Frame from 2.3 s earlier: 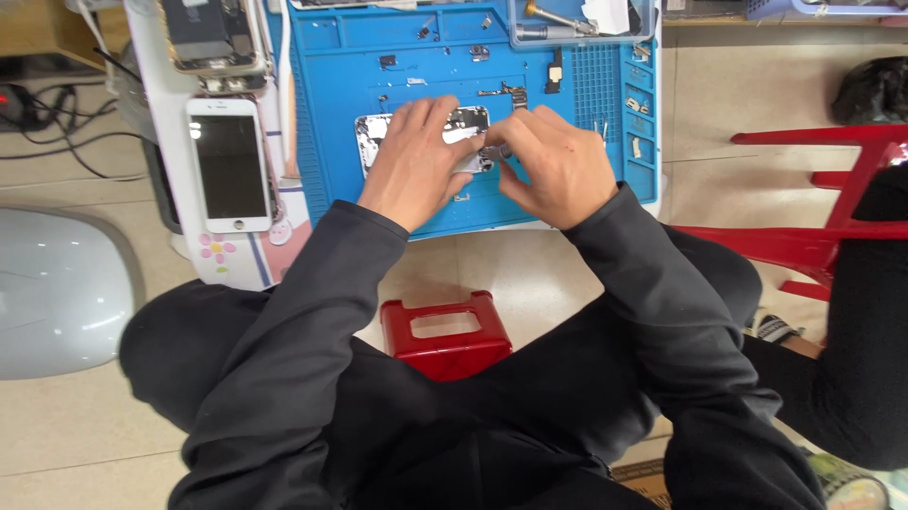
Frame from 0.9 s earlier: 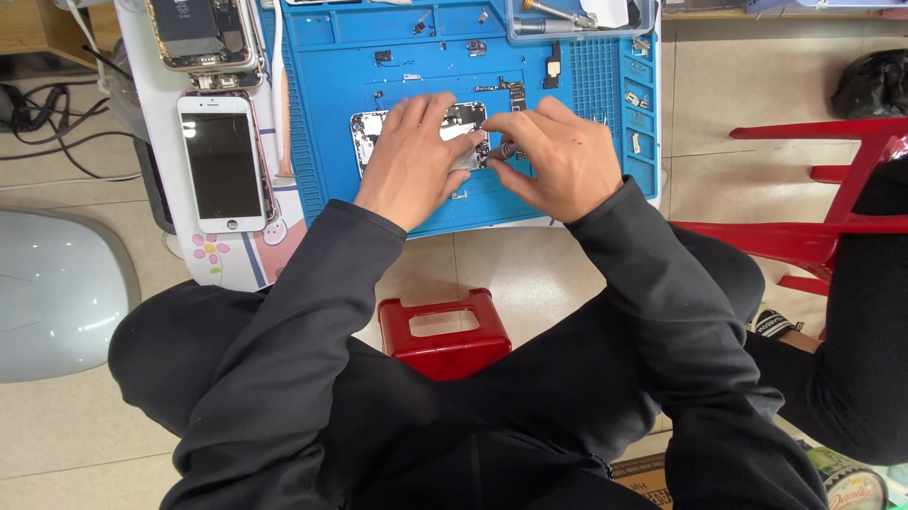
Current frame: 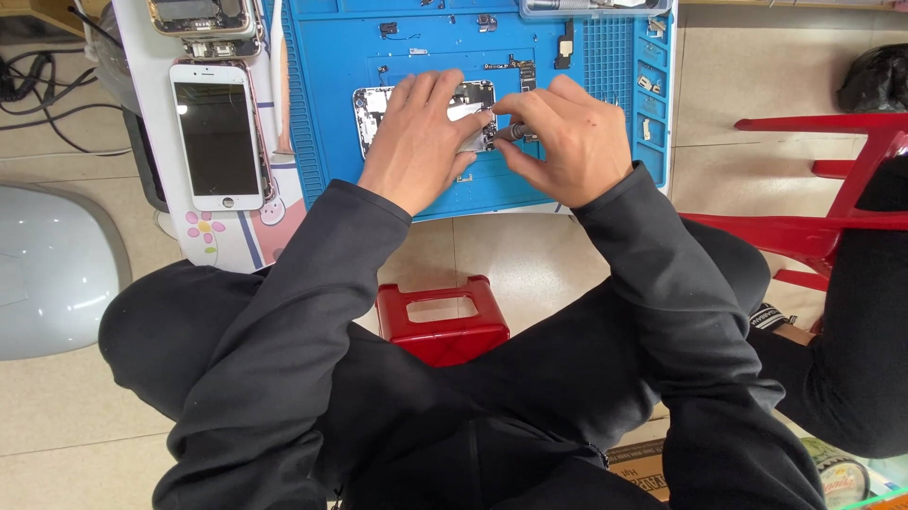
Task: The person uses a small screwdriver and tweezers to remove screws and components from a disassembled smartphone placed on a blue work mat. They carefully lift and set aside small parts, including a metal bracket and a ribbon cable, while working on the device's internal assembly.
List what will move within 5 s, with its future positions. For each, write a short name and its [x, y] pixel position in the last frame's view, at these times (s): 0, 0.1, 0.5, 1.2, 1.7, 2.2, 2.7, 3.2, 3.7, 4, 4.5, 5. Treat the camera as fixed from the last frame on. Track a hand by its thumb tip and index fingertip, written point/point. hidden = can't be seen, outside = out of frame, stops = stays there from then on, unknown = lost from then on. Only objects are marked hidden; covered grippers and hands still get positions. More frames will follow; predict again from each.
small silver screwdriver: [508, 133] [508, 134] [509, 134] [503, 138] hidden hidden hidden hidden hidden [515, 132] outside outside
right hand: [498, 132]/[501, 110] [498, 132]/[501, 110] [496, 135]/[499, 111] [483, 141]/[508, 126] [487, 116]/[504, 121] [512, 122]/[500, 112] [501, 126]/[501, 110] [507, 119]/[495, 113] [499, 124]/[501, 107] [535, 107]/[519, 96] outside unknown

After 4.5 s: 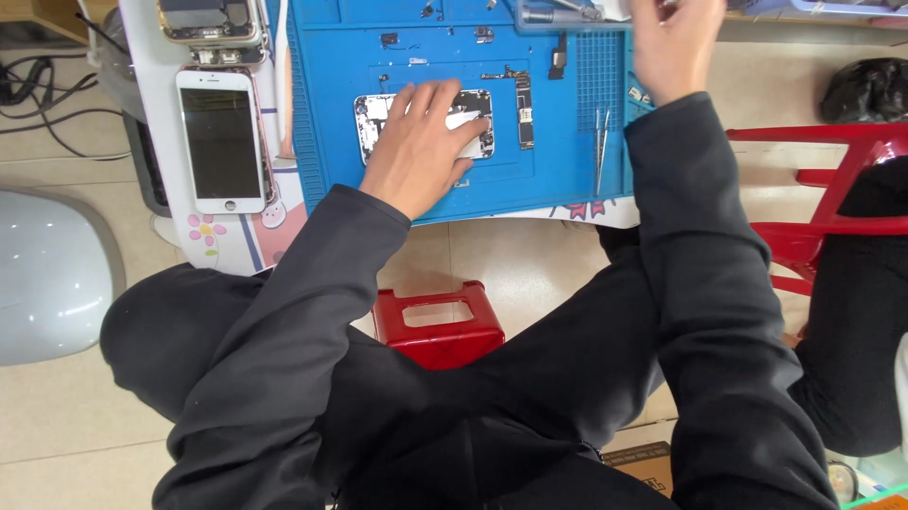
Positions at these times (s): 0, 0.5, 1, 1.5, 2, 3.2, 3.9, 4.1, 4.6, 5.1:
metal tweezers: [602, 149] [602, 149] [602, 157] [544, 176] [557, 141] [519, 145] [515, 148] stops

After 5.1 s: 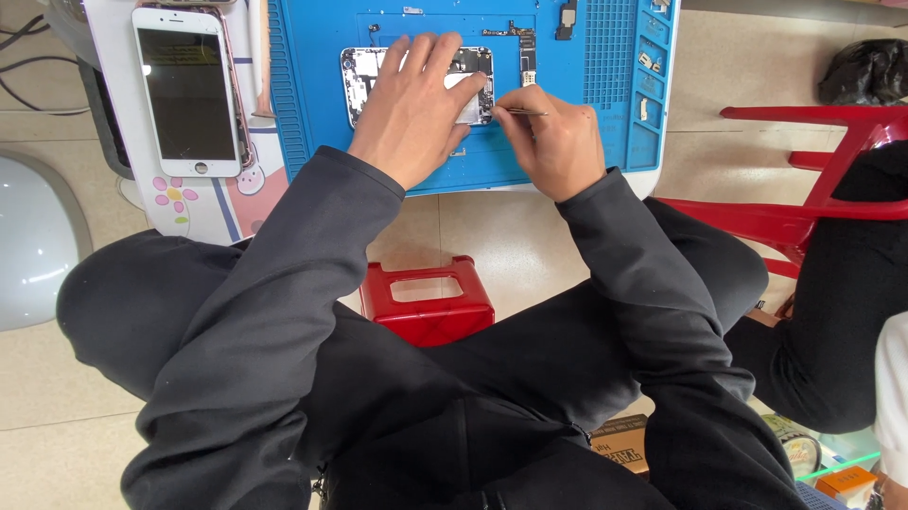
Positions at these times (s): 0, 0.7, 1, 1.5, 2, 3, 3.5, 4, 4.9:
metal tweezers: [519, 113] [515, 110] [520, 108] [523, 105] [527, 104] [566, 81] [549, 74] [523, 76] [534, 141]
tiny metal bracket: hidden hidden hidden hidden hidden hidden [472, 111] [449, 115] [457, 101]
left hand: [467, 123]/[478, 74] [468, 124]/[479, 74] [467, 124]/[478, 74] [468, 125]/[478, 75] [467, 126]/[479, 75] [483, 99]/[477, 92] [465, 85]/[449, 106] [432, 80]/[421, 111] [459, 107]/[444, 97]
right hand: [497, 114]/[503, 107] [496, 111]/[505, 108] [497, 108]/[507, 105] [499, 107]/[505, 103] [501, 103]/[503, 108] [537, 78]/[522, 91] [517, 77]/[505, 92] [491, 76]/[475, 101] [486, 131]/[491, 126]

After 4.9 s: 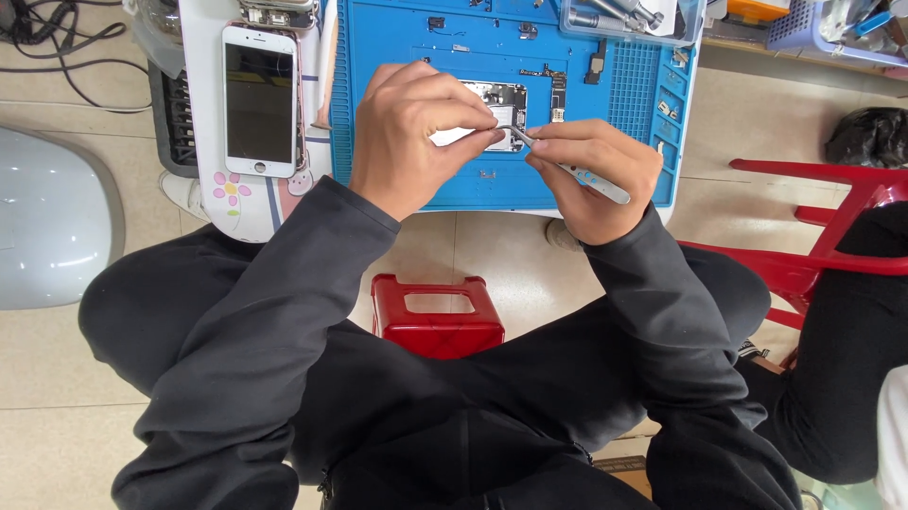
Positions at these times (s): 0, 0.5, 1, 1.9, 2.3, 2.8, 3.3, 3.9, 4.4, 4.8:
metal tweezers: [570, 166] [567, 164] [570, 154] [515, 147] [461, 165] [462, 160] [583, 130] [558, 150] stops
tiny metal bracket: [501, 127] [502, 131] [500, 127] [462, 148] [419, 177] [423, 176] [453, 173] stops
left hand: [504, 132]/[493, 122] [503, 134]/[495, 129] [497, 128]/[500, 131] [407, 110]/[412, 102] [412, 133]/[408, 118] [413, 128]/[408, 117] [404, 128]/[401, 126] [408, 127]/[411, 116] [410, 136]/[418, 120] [410, 136]/[419, 120]
right hand: [527, 154]/[534, 150] [525, 151]/[530, 146] [534, 139]/[532, 140] [482, 148]/[485, 144] [438, 173]/[437, 167] [439, 168]/[437, 164] [546, 129]/[548, 123] [538, 152]/[539, 145] stops

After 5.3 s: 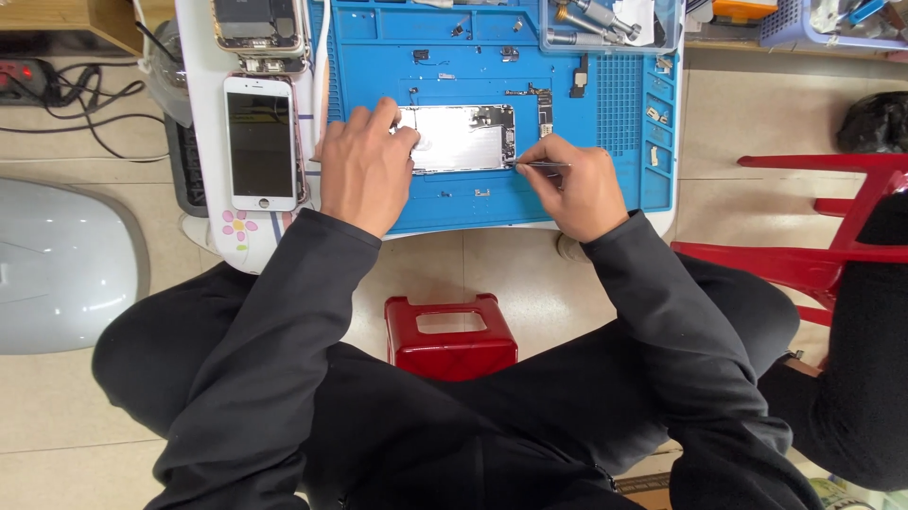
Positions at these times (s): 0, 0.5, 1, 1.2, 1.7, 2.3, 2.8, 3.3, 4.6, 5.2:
metal tweezers: [539, 164] [542, 164] [548, 158] [549, 158] [545, 161] [540, 165] [526, 160] [531, 155] [536, 147] [547, 142]
black ribbon cable assembly: [504, 122] [504, 122] [504, 122] [504, 122] [504, 122] [492, 122] [475, 123] stops
left hand: [401, 161]/[408, 146] [399, 151]/[406, 150] [397, 149]/[405, 150] [397, 150]/[404, 151] [395, 146]/[405, 156] [389, 146]/[404, 160] [470, 179]/[479, 153] [474, 174]/[476, 150] [484, 156]/[479, 151] [478, 157]/[473, 149]
right hand: [524, 166]/[522, 162] [523, 166]/[525, 159] [525, 162]/[525, 158] [526, 160]/[525, 158] [525, 161]/[525, 157] [517, 166]/[517, 160] [508, 163]/[507, 161] [505, 155]/[504, 157] [507, 146]/[507, 151] [512, 145]/[513, 147]

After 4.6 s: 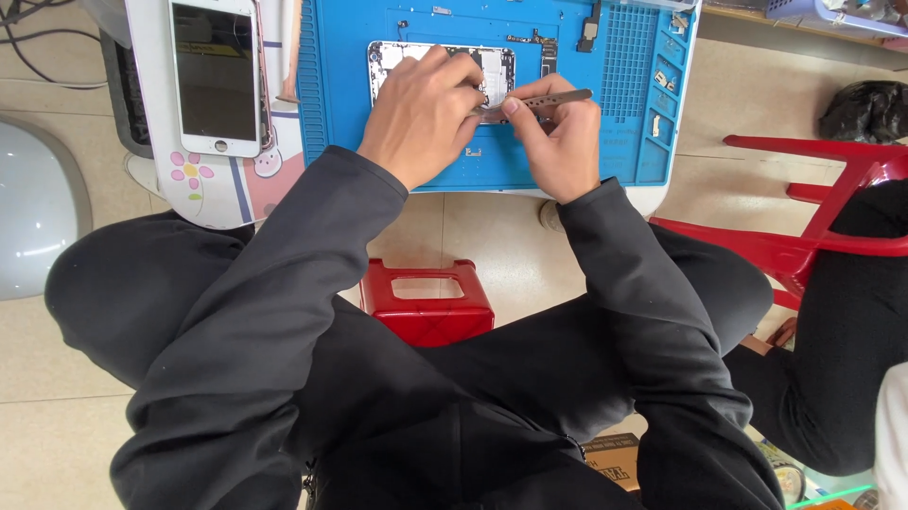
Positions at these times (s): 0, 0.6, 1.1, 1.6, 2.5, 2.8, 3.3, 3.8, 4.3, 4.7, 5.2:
metal tweezers: [539, 102] [553, 97] [538, 95] [551, 149] [543, 152] [531, 126] [458, 135] [459, 135] [543, 74] [531, 80] [544, 85]
black ribbon cable assembly: [472, 62] [472, 62] [472, 62] [472, 62] [472, 62] [472, 62] [472, 62] [472, 62] [476, 66] [477, 69] [472, 82]
left hand: [480, 110]/[474, 103] [474, 109]/[469, 99] [451, 109]/[448, 112] [454, 106]/[454, 110] [461, 119]/[466, 120] [397, 85]/[398, 82] [404, 94]/[398, 89] [403, 93]/[399, 88] [400, 96]/[399, 85] [400, 94]/[398, 85] [459, 69]/[458, 61]
right hand: [508, 98]/[507, 105] [514, 97]/[514, 100] [500, 98]/[503, 101] [508, 132]/[506, 136] [505, 130]/[497, 138] [484, 125]/[485, 120] [433, 142]/[431, 135] [433, 145]/[430, 136] [502, 72]/[512, 81] [501, 78]/[502, 82] [505, 81]/[505, 85]

